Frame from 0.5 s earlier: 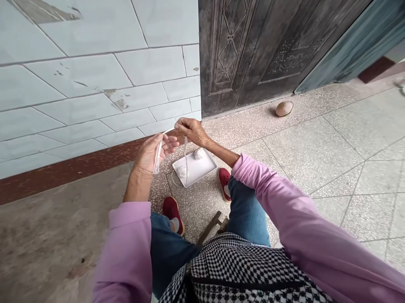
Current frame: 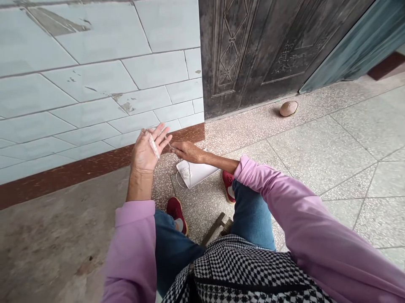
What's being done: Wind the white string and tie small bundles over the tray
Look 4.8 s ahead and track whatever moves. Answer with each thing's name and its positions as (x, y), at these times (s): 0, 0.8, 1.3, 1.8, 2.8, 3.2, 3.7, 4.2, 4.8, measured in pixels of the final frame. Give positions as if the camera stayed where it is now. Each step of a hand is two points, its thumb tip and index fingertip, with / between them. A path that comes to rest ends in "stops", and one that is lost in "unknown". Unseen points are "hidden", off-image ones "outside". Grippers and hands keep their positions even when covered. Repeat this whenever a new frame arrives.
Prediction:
white string: (154, 146) (161, 144) (164, 139) (148, 143) (168, 144) (166, 146) (169, 150) (169, 145) (160, 140)
left hand: (150, 126)/(153, 135) (156, 128)/(159, 134) (162, 130)/(168, 133) (142, 128)/(145, 133) (172, 133)/(177, 138) (164, 136)/(168, 142) (172, 135)/(176, 147) (175, 136)/(173, 145) (165, 129)/(162, 122)
right hand: (172, 150)/(175, 154) (168, 152)/(168, 152) (164, 145)/(168, 147) (175, 162)/(181, 165) (172, 134)/(176, 141) (166, 131)/(177, 140) (180, 142)/(183, 144) (178, 137)/(182, 139) (172, 159)/(179, 162)

